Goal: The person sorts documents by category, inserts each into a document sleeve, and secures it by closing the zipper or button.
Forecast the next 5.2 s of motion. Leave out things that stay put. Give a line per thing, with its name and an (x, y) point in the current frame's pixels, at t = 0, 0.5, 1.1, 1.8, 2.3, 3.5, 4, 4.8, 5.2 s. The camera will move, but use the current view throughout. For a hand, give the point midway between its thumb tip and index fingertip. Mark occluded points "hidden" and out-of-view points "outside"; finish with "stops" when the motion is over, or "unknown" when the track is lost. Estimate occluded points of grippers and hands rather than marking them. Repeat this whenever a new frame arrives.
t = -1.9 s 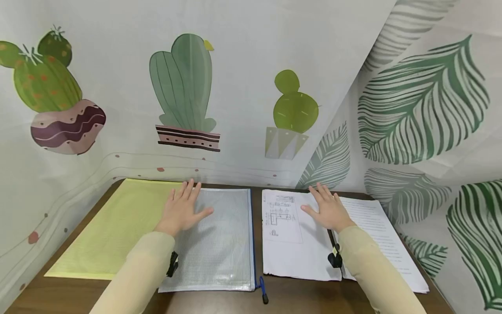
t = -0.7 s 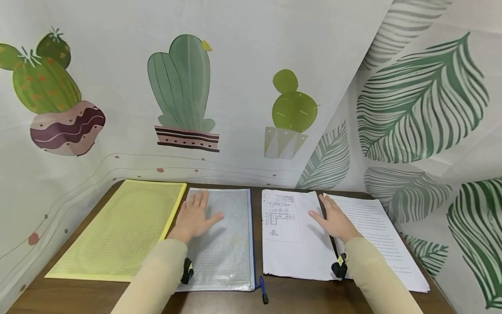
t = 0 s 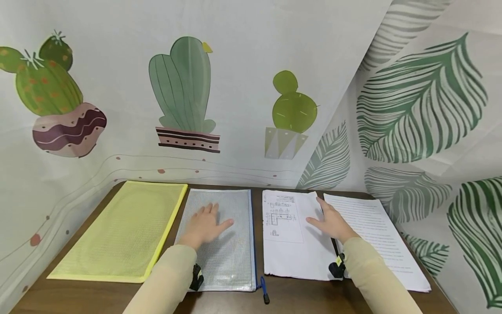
paper stack with printed diagram: (296, 234) (296, 234) (296, 234) (296, 234) (296, 234) (292, 230) (293, 231) (291, 222) (289, 222)
left hand: (225, 212) (229, 214) (241, 226) (250, 239) (249, 238) (246, 235) (244, 233) (239, 233) (241, 230)
right hand: (315, 208) (316, 213) (314, 216) (314, 219) (314, 223) (318, 217) (320, 220) (321, 215) (318, 215)

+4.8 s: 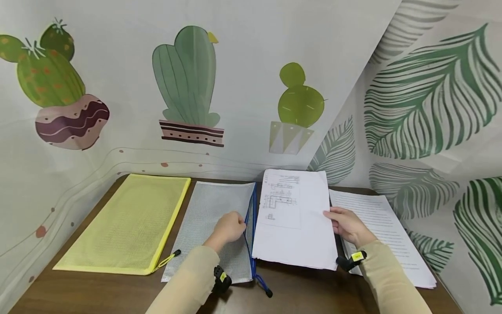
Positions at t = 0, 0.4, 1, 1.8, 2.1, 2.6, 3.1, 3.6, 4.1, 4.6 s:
paper stack with printed diagram: (295, 217) (293, 218) (290, 222) (284, 222) (283, 222) (281, 224) (280, 224) (277, 223) (274, 223) (269, 222)
right hand: (326, 211) (322, 211) (320, 211) (310, 213) (308, 213) (310, 215) (310, 217) (308, 217) (305, 216) (301, 215)

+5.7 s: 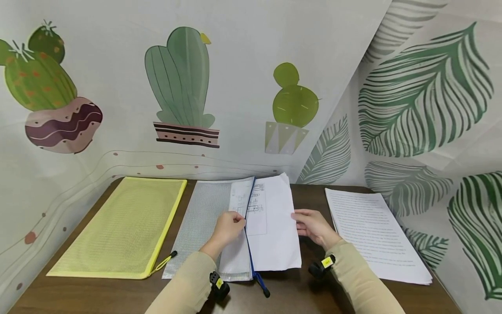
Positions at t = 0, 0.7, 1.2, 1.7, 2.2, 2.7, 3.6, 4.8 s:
paper stack with printed diagram: (260, 222) (257, 222) (253, 222) (251, 222) (249, 222) (248, 222) (244, 221) (239, 222)
right hand: (293, 214) (289, 214) (287, 215) (284, 215) (282, 215) (281, 215) (277, 215) (272, 215)

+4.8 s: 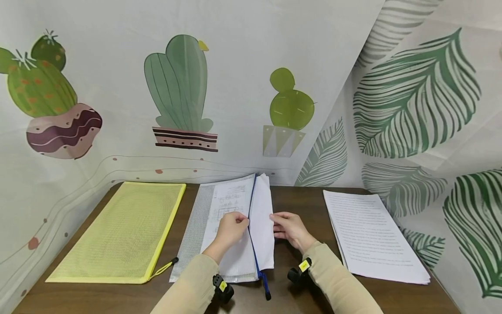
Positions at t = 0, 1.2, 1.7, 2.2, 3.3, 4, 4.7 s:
paper stack with printed diagram: (238, 225) (233, 226) (231, 226) (230, 226) (230, 226) (226, 227) (223, 227)
right hand: (271, 217) (266, 218) (264, 218) (263, 218) (263, 216) (260, 216) (257, 216)

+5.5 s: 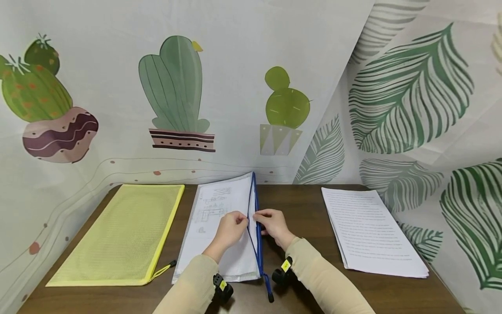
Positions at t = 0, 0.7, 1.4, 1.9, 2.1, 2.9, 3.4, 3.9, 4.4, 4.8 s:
left hand: (248, 221) (243, 219) (240, 217) (242, 219) (246, 221) (252, 246) unknown
right hand: (255, 215) (259, 231) (255, 268) (260, 271) (261, 272) (262, 270) (261, 268) (261, 266) (260, 260) (260, 258)

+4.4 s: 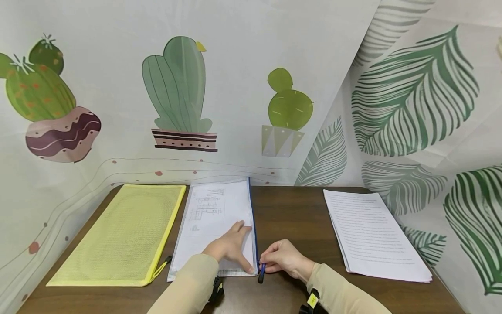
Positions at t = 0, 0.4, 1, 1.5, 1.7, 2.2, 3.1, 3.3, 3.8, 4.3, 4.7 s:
right hand: (261, 262) (261, 260) (260, 254) (259, 251) (259, 251) (259, 247) (258, 241) (258, 240) (258, 237) stops

